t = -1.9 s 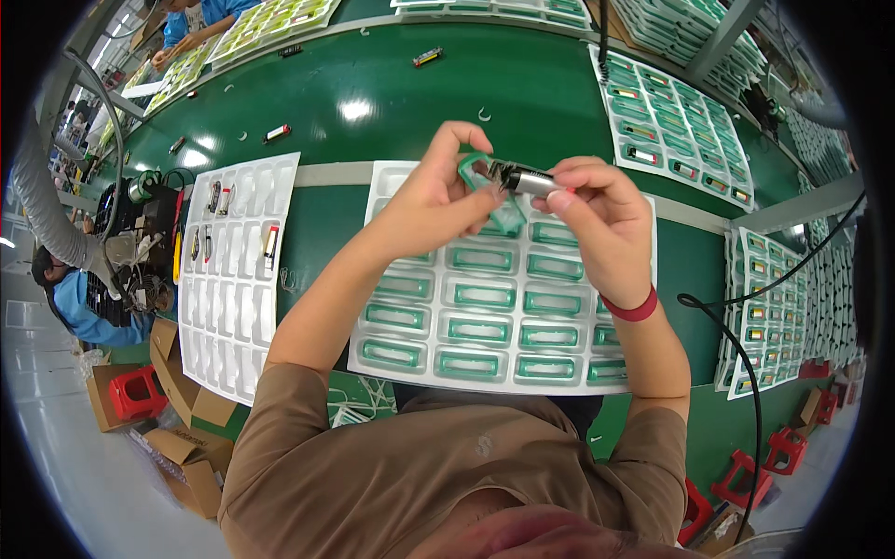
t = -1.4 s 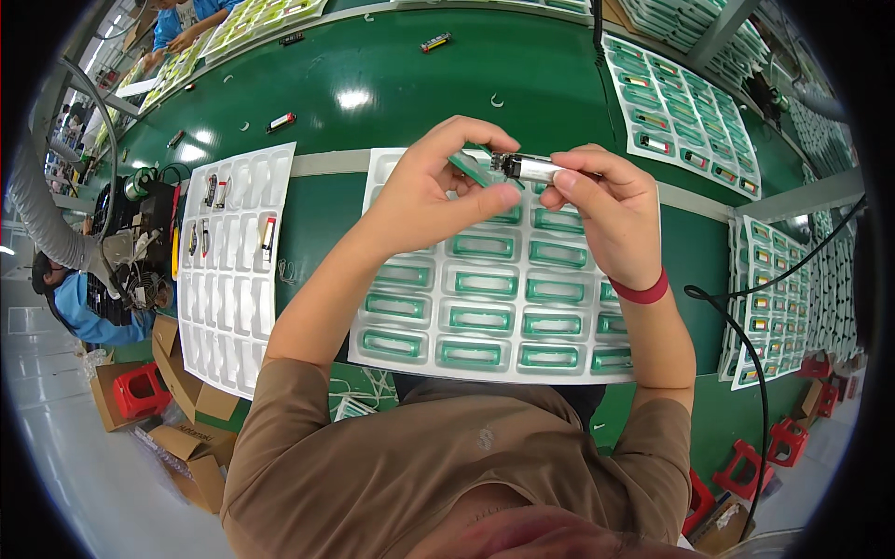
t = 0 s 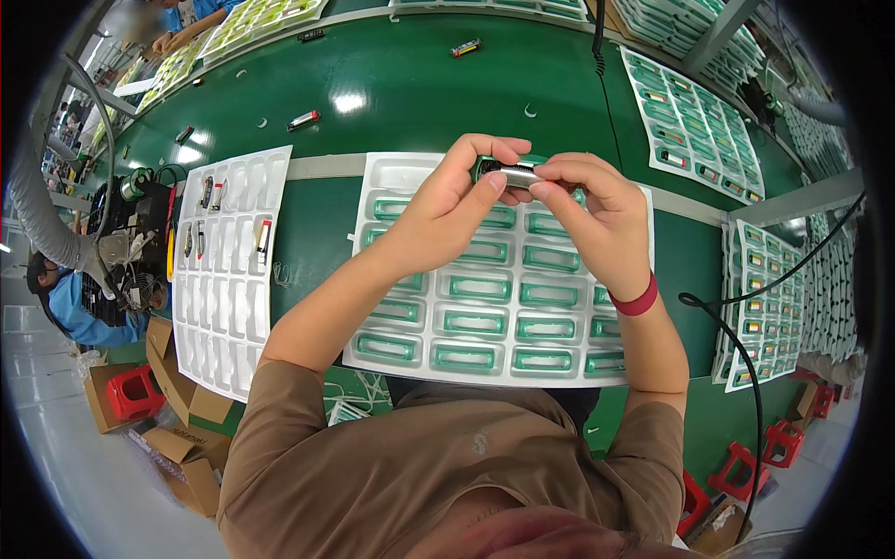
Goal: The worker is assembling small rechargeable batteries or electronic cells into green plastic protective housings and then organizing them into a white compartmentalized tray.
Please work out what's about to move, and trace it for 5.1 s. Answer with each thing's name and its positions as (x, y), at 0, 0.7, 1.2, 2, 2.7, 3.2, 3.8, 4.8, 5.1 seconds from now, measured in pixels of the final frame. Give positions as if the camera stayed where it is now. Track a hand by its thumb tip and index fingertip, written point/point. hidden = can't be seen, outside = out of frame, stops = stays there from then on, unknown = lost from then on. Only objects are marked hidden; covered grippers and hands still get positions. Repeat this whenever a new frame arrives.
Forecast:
green plastic housing: (509, 172) (519, 167) (514, 165) (519, 206) hidden hidden hidden hidden hidden
green plastic housing: (390, 208) (390, 208) (390, 208) (390, 208) (418, 213) (423, 152) (441, 146) (478, 178) (448, 171)
silver battery cell with red end: (303, 120) (303, 120) (303, 120) (303, 120) (303, 120) (376, 111) (666, 180) (555, 192) (589, 178)
left hand: (500, 175)/(514, 154) (499, 172)/(515, 155) (492, 176)/(509, 149) (486, 200)/(524, 173) (411, 215)/(412, 210) (422, 164)/(419, 144) (448, 129)/(459, 90) (485, 173)/(492, 144) (448, 143)/(469, 128)
right hand: (543, 190)/(541, 170) (543, 191)/(541, 168) (540, 182)/(541, 151) (545, 205)/(558, 177) (426, 163)/(428, 158) (389, 118)/(391, 104) (570, 180)/(573, 152) (555, 180)/(545, 155) (568, 174)/(559, 147)

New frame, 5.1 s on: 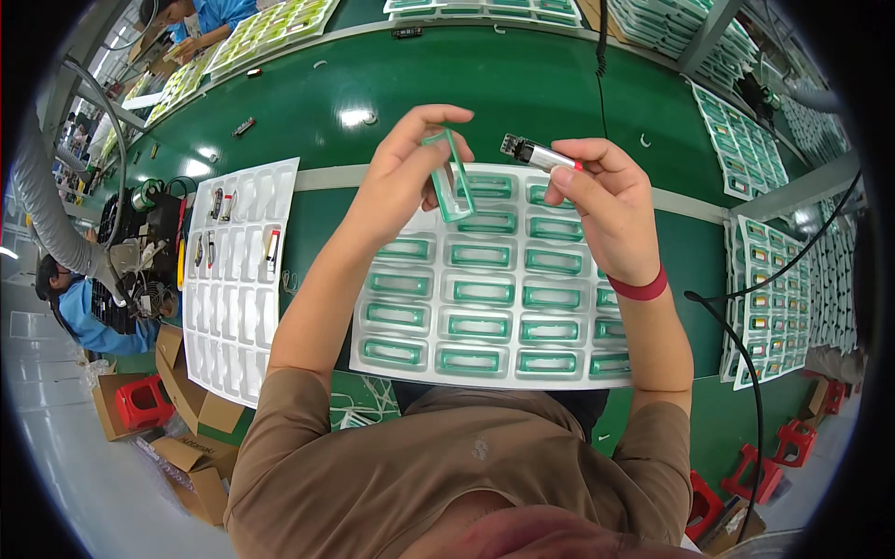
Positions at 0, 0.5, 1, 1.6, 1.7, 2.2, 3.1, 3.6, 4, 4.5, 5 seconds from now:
green plastic housing: (447, 176) (485, 171) (505, 166) (508, 174) (502, 176) (512, 176) (508, 165) (497, 176) (422, 213) (417, 216) (413, 219)
green plastic housing: (406, 250) (406, 250) (406, 250) (406, 250) (406, 250) (406, 250) hidden hidden (410, 250) (394, 215) (319, 133)
silver battery cell with red end: (543, 155) (524, 169) (494, 174) (501, 182) (494, 182) (510, 184) hidden hidden hidden hidden (410, 220)
silver battery cell with red end: (245, 126) (245, 126) (245, 126) (245, 126) (245, 126) (245, 126) (245, 126) (245, 126) (245, 126) (245, 126) (283, 119)
left hand: (448, 150)/(468, 135) (462, 167)/(493, 144) (467, 157)/(512, 144) (501, 201)/(513, 158) (503, 200)/(512, 159) (511, 195)/(515, 161) (488, 177)/(500, 149) (472, 181)/(488, 149) (397, 245)/(405, 241) (379, 234)/(373, 217) (341, 153)/(343, 106)
right hand: (564, 175)/(555, 150) (560, 187)/(559, 155) (539, 184)/(539, 165) (538, 192)/(531, 173) (537, 190)/(530, 170) (546, 191)/(536, 174) (536, 182)/(534, 153) (526, 195)/(526, 168) (432, 195)/(435, 189) (371, 140)/(369, 130) (336, 114)/(336, 104)

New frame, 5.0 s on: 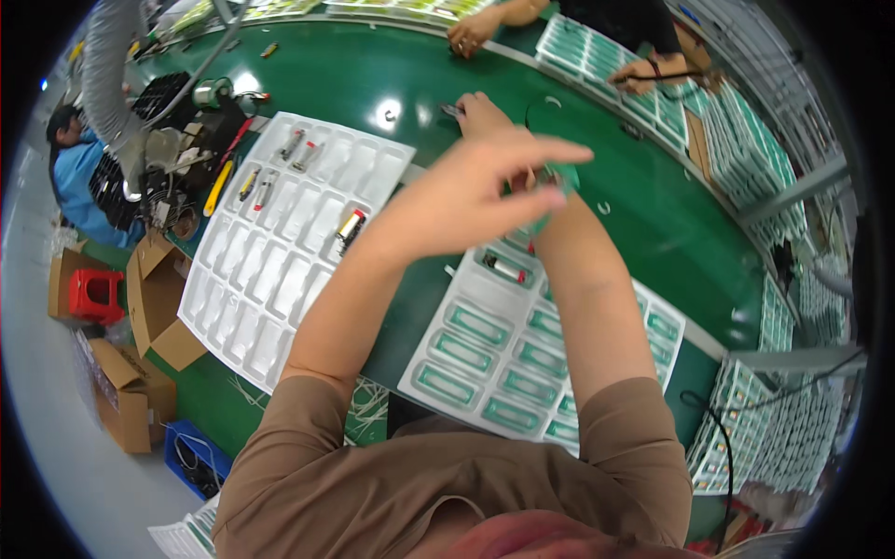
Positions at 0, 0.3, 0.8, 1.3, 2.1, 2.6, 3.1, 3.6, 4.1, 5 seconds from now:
green plastic housing: (551, 180) (597, 201) (643, 219) (625, 251) (633, 263) (639, 260) (625, 268) (631, 276) (645, 316) (552, 288)
silver battery cell with red end: (454, 112) (582, 160) (700, 282) (675, 279) (652, 277) (653, 275) hidden hidden hidden (560, 293)
left hand: (540, 201)/(561, 159) (577, 184)/(575, 165) (612, 202)/(630, 195) (617, 239)/(637, 231) (626, 270)/(641, 247) (628, 267)/(635, 246) (605, 269)/(632, 252) (615, 271)/(645, 259) (615, 300)/(667, 309) (545, 295)/(567, 262)
right hand: (450, 118)/(452, 108) (587, 154)/(578, 150) (698, 285)/(687, 261) (668, 284)/(668, 260) (659, 282)/(659, 266) (660, 282)/(681, 263) (641, 292)/(654, 267) (651, 300)/(661, 279) (658, 322)/(675, 309) (576, 305)/(572, 285)

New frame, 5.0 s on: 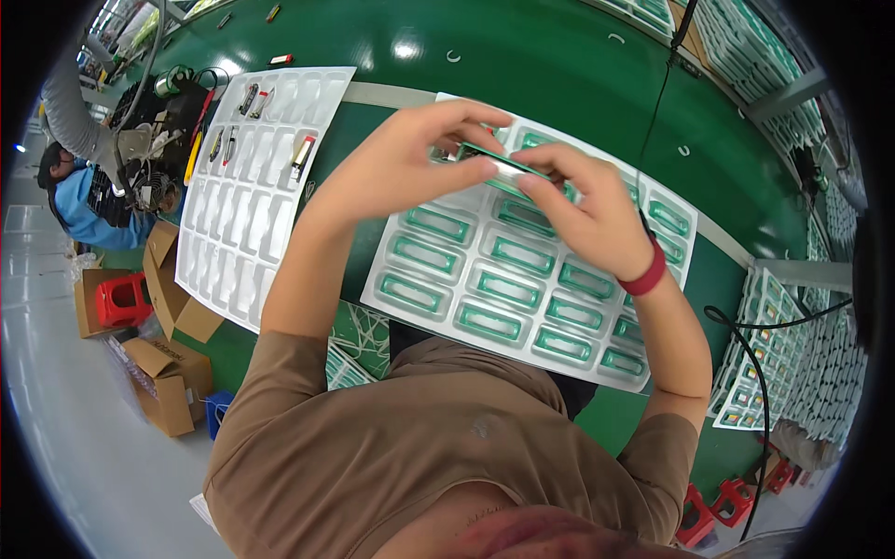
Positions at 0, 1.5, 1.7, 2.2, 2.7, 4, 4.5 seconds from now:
green plastic housing: (503, 170) (452, 200) stops
green plastic housing: (436, 224) (442, 228) (418, 197) (547, 144) (605, 129) (625, 140) (626, 143)
silver battery cell with red end: (506, 172) (451, 201) stops
silver and yellow battery cell with red end: (281, 60) (337, 43) (462, 81) (702, 174) (704, 141) (643, 146) hidden
left hand: (482, 174)/(504, 134) (433, 237)/(437, 228) (413, 215)/(408, 196) (551, 120)/(572, 93) (600, 124)/(620, 99) (614, 151)/(634, 129) (600, 143)/(623, 117)
right hand: (525, 182)/(517, 160) (404, 31)/(399, 23) (545, 96)/(528, 71) (682, 197)/(694, 162) (687, 178)/(699, 153) (663, 160)/(678, 130) (650, 166)/(655, 133)

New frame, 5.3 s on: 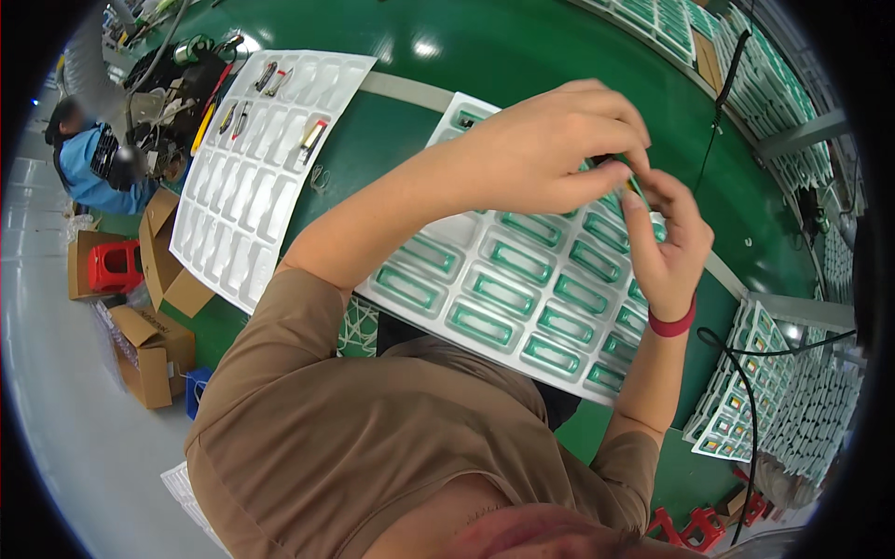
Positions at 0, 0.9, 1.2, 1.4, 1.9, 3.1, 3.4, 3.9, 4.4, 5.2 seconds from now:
green plastic housing: (629, 182) (443, 225) (443, 225) (443, 225) (443, 225) hidden hidden hidden hidden hidden
green plastic housing: (427, 253) (427, 253) (435, 259) (438, 263) (554, 132) (575, 203) (587, 200) (586, 231) (587, 242) (590, 255)
left hand: (615, 164)/(639, 165) (433, 265)/(438, 252) (439, 279)/(436, 268) (437, 274)/(436, 262) (562, 165)/(553, 121) (593, 215)/(653, 198) (620, 214)/(661, 192) (606, 225)/(664, 216) (618, 223)/(669, 216) (618, 229)/(665, 221)
right hand: (632, 193)/(636, 173) (458, 189)/(469, 186) (480, 97)/(498, 103) (481, 105)/(499, 108) (588, 114)/(555, 103) (640, 230)/(604, 206) (653, 231)/(610, 191) (650, 244)/(615, 227) (650, 253)/(617, 249) (652, 264)/(618, 242)

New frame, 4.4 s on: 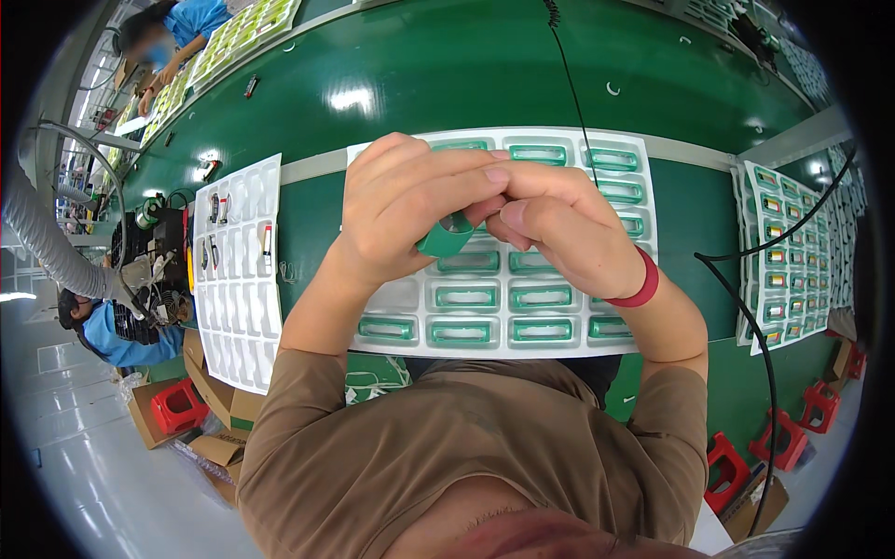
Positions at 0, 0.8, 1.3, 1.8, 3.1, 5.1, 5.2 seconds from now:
green plastic housing: (446, 238) (455, 247) (450, 241) (443, 253) (446, 250) (247, 88) (247, 93)
left hand: (475, 199)/(499, 166) (477, 205)/(502, 173) (468, 202)/(498, 168) (475, 209)/(498, 183) (469, 228)/(504, 210) (262, 57)/(261, 55) (257, 59)/(265, 56)
right hand: (512, 210)/(473, 229) (527, 217)/(475, 220) (517, 215)/(475, 226) (517, 229)/(467, 235) (522, 236)/(475, 248) (313, 99)/(311, 89) (306, 108)/(301, 97)

